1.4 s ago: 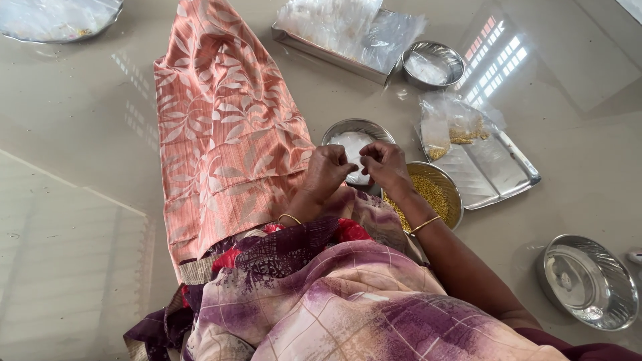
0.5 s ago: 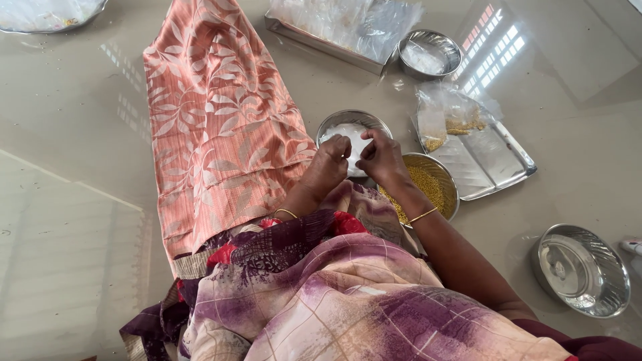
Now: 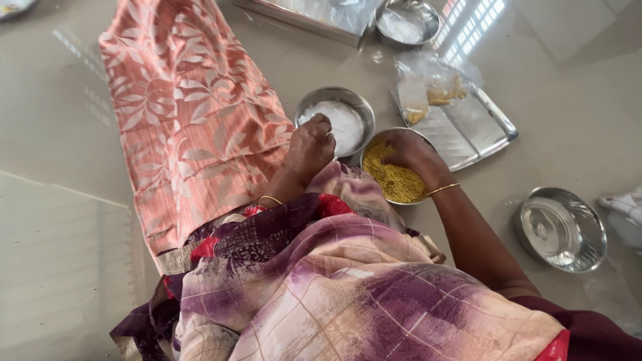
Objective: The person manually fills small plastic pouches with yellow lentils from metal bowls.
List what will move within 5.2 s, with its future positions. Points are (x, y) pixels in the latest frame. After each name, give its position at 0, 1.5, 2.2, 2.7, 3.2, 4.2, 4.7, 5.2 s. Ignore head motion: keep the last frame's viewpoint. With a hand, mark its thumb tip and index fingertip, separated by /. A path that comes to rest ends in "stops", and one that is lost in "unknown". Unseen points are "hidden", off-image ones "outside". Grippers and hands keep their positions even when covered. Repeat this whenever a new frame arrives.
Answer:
small clear plastic pouch: (332, 143) (383, 173) (387, 158) (388, 152) (388, 147) (380, 153) stops
left hand: (330, 137)/(330, 132) (384, 166)/(386, 156) (383, 148)/(379, 149) (383, 144)/(385, 124) (380, 138)/(383, 140) (379, 143)/(383, 136) (378, 140)/(375, 134) (380, 140)/(379, 138)
right hand: (384, 162)/(386, 141) (402, 149)/(393, 146) (403, 157)/(401, 143) (400, 146)/(398, 144) (401, 139)/(400, 134) (393, 149)/(394, 126) (394, 142)/(394, 141) (385, 146)/(389, 148)

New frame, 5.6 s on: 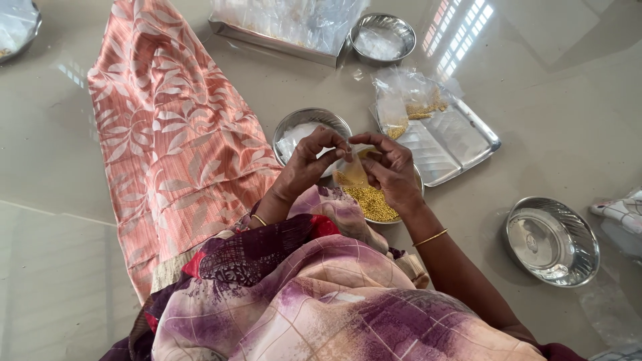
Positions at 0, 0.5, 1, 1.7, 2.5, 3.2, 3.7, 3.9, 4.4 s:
small clear plastic pouch: (351, 171) (329, 167) (323, 173) (318, 160) (363, 165) (433, 120) (432, 101) (439, 98) (437, 102)
left hand: (345, 152)/(344, 152) (327, 144)/(333, 142) (314, 146)/(308, 161) (324, 143)/(323, 142) (335, 165)/(336, 143) (313, 164)/(310, 160) (310, 163)/(307, 160) (309, 164)/(305, 160) (306, 165)/(303, 163)
right hand: (360, 158)/(354, 140) (350, 154)/(348, 153) (341, 153)/(337, 159) (335, 157)/(333, 138) (375, 155)/(371, 152) (428, 131)/(426, 130) (408, 141)/(425, 115) (407, 132)/(428, 100) (417, 140)/(437, 103)

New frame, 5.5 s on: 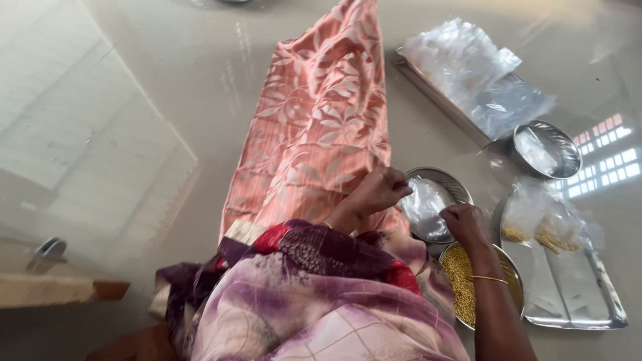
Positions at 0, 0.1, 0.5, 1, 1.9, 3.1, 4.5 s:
small clear plastic pouch: (429, 205) (430, 204) (449, 192) (397, 186) (384, 183) (406, 185) (401, 187)
left hand: (411, 191)/(403, 192) (412, 190)/(406, 190) (412, 191)/(407, 191) (393, 175)/(390, 174) (382, 169)/(380, 170) (402, 191)/(389, 183) (398, 189)/(395, 189)
right hand: (441, 214)/(443, 212) (443, 216)/(446, 214) (457, 191)/(462, 199) (405, 190)/(399, 204) (399, 184)/(392, 182) (410, 189)/(416, 179) (438, 244)/(448, 227)

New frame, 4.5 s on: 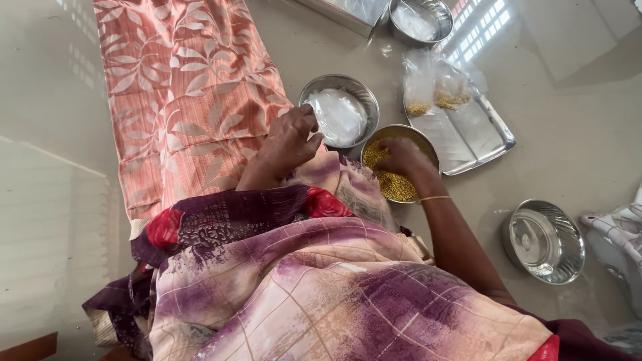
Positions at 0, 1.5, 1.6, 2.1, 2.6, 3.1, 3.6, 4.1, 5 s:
small clear plastic pouch: (317, 128) (390, 165) (391, 165) (390, 153) (395, 142) (450, 124) (439, 106) hidden hidden
left hand: (315, 133)/(312, 133) (387, 157)/(406, 139) (391, 157)/(402, 145) (390, 139)/(370, 146) (388, 135)/(390, 131) (336, 128)/(336, 125) (344, 135)/(343, 132) (305, 94)/(307, 99) (309, 115)/(307, 118)
right hand: (376, 167)/(379, 147) (417, 140)/(404, 140) (415, 141)/(403, 141) (415, 150)/(410, 132) (411, 138)/(406, 137) (458, 122)/(456, 121) (443, 112)/(446, 104) (388, 109)/(387, 102) (359, 124)/(355, 119)

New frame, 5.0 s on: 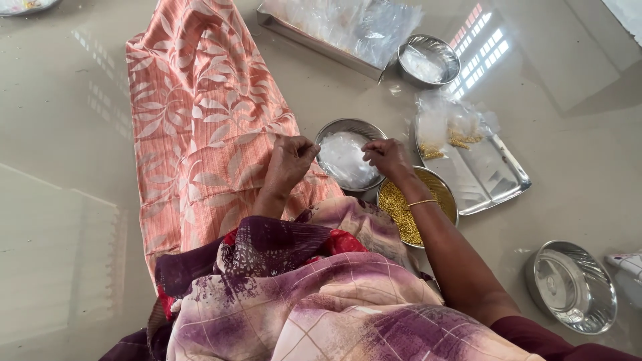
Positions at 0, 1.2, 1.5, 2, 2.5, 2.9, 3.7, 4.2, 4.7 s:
small clear plastic pouch: (346, 155) (320, 165) (327, 165) (341, 171) (340, 170) (341, 169) (343, 164) (331, 167) (338, 167)
left hand: (318, 149)/(316, 151) (310, 149)/(309, 157) (322, 152)/(317, 160) (339, 170)/(332, 175) (337, 166)/(329, 169) (344, 169)/(330, 172) (338, 176)/(340, 161) (328, 173)/(325, 174) (336, 168)/(338, 159)
right hand: (367, 154)/(364, 149) (346, 164)/(336, 159) (347, 165)/(348, 154) (345, 161)/(347, 153) (353, 162)/(350, 152) (346, 165)/(349, 151) (336, 171)/(349, 152) (353, 168)/(355, 152) (388, 204)/(391, 185)

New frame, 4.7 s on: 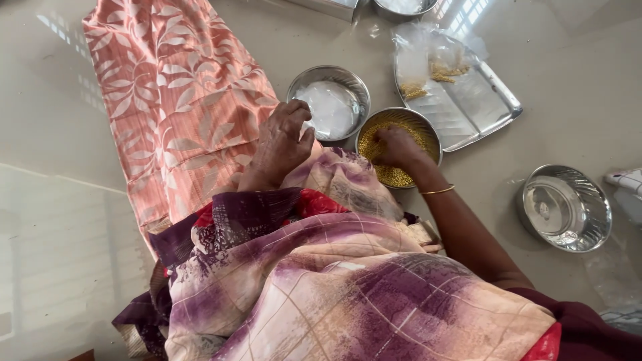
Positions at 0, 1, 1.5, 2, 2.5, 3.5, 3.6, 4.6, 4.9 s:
small clear plastic pouch: (310, 126) (383, 148) (378, 145) (380, 147) (433, 94) (440, 68) hidden hidden hidden
small clear plastic pouch: hidden hidden hidden hidden hidden hidden hidden (296, 117) (281, 125)
left hand: (309, 128)/(309, 117) (378, 145)/(383, 138) (370, 140)/(379, 132) (367, 137)/(382, 133) (360, 133)/(363, 121) (289, 103)/(291, 99) (268, 95)/(271, 94) (279, 112)/(280, 116) (270, 119)/(272, 122)
right hand: (375, 161)/(376, 141) (407, 127)/(393, 125) (411, 119)/(400, 114) (395, 140)/(389, 135) (448, 95)/(443, 94) (436, 92)/(441, 82) (423, 79)/(423, 72) (307, 116)/(312, 87) (297, 131)/(294, 117)

